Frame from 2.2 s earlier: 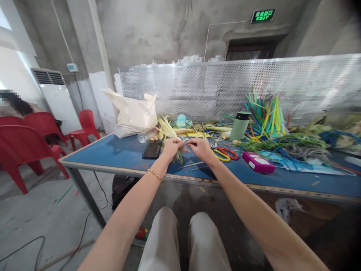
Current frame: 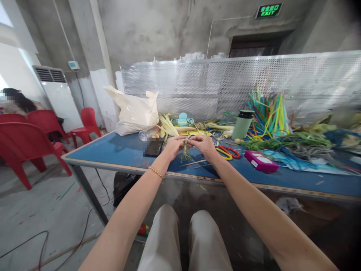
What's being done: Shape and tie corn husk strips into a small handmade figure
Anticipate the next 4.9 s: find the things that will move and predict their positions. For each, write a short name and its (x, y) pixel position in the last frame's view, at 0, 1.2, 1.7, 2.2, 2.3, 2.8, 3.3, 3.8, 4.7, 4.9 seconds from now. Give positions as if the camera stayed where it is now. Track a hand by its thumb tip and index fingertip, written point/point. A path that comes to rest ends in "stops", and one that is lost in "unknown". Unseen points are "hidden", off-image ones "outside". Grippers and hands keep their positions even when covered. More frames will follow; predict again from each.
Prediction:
small corn husk figure: (186, 148) (188, 153) (188, 156) (189, 157) (189, 156) (187, 155) (186, 157) (185, 156) (188, 158) (188, 158)
left hand: (189, 145)/(190, 139) (192, 141)/(185, 146) (191, 143)/(187, 148) (188, 150)/(189, 152) (189, 152)/(190, 152) (189, 151)/(189, 153) (189, 151)/(189, 152) (188, 153)/(189, 150) (186, 150)/(190, 150) (187, 150)/(190, 150)
right hand: (186, 140)/(189, 142) (189, 147)/(192, 149) unknown

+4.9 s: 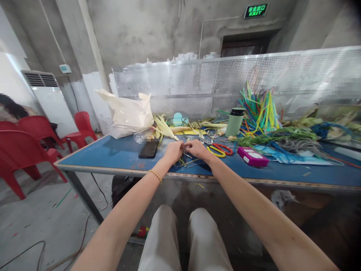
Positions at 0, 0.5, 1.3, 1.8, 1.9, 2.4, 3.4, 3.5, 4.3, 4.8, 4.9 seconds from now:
small corn husk figure: (182, 157) (182, 157) (181, 156) (181, 156) (181, 156) (180, 156) (181, 151) (180, 152) (178, 151) (175, 156) (175, 157)
left hand: (181, 149)/(184, 149) (181, 149)/(183, 150) (176, 150)/(179, 152) (174, 150)/(176, 151) (174, 150)/(175, 150) (180, 148)/(179, 152) (181, 137)/(179, 143) (181, 137)/(179, 143) (182, 140)/(179, 145) (187, 148)/(180, 150) (186, 147)/(181, 150)
right hand: (186, 150)/(183, 151) (187, 150)/(183, 148) (187, 150)/(187, 152) (189, 151)/(190, 153) (189, 150)/(190, 152) (181, 146)/(184, 146) (182, 138)/(187, 139) (182, 138)/(187, 139) (181, 142)/(185, 143) (182, 142)/(181, 143) (185, 142)/(181, 140)

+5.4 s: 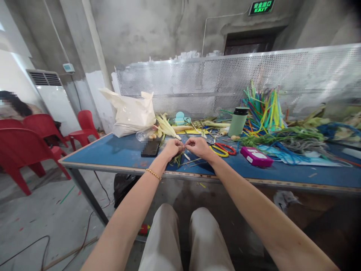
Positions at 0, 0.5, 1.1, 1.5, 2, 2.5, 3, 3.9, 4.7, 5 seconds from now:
small corn husk figure: (179, 156) (180, 156) (180, 157) (180, 155) (182, 156) (184, 155) (187, 155) (185, 154) stops
left hand: (187, 148)/(184, 148) (185, 149)/(184, 148) (184, 151)/(184, 147) (181, 149)/(184, 146) (182, 147)/(185, 147) (184, 146)/(187, 146) (184, 145)/(187, 147) (180, 145)/(183, 146) stops
right hand: (187, 146)/(185, 147) (186, 147)/(184, 147) (186, 147)/(184, 148) (187, 148)/(186, 150) (187, 146)/(186, 149) (188, 148)/(183, 147) (188, 148)/(185, 146) (191, 145)/(192, 148) (183, 145)/(186, 146) (183, 143)/(187, 144)

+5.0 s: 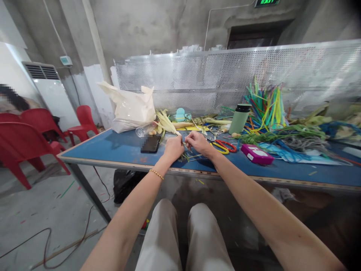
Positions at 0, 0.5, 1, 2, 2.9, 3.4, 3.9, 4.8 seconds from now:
small corn husk figure: (184, 153) (184, 152) (185, 148) (181, 145) (182, 152) stops
left hand: (181, 143)/(182, 144) (179, 143)/(181, 143) (181, 140)/(180, 144) (183, 131)/(181, 138) (184, 143)/(184, 144) stops

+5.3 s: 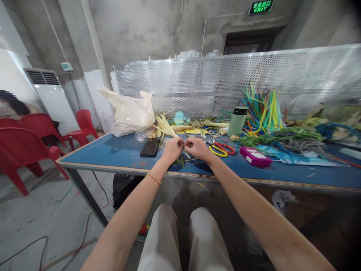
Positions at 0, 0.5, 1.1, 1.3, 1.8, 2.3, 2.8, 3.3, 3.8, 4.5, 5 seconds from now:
small corn husk figure: (181, 156) (182, 156) (183, 156) (181, 151) (181, 151) (181, 153) (182, 150) (180, 151) (177, 151) (173, 145) (172, 140)
red and yellow scissors: (220, 148) (220, 148) (220, 148) (220, 148) (220, 148) (220, 148) (220, 148) (220, 148) (213, 147) (209, 140) (194, 158)
left hand: (181, 147)/(184, 145) (182, 145)/(185, 145) (181, 144)/(184, 145) (176, 144)/(179, 145) (174, 147)/(178, 147) (181, 145)/(182, 146) (181, 137)/(181, 140) (187, 145)/(183, 147) (183, 141)/(178, 141) (175, 137)/(170, 138) (172, 134)/(167, 135)
right hand: (185, 147)/(185, 148) (186, 147)/(182, 145) (187, 144)/(185, 145) (189, 143)/(188, 145) (191, 143)/(190, 144) (186, 144)/(184, 145) (182, 142)/(186, 145) (187, 139)/(188, 140) (214, 146)/(215, 145) (200, 137)/(204, 142) (181, 158)/(186, 153)

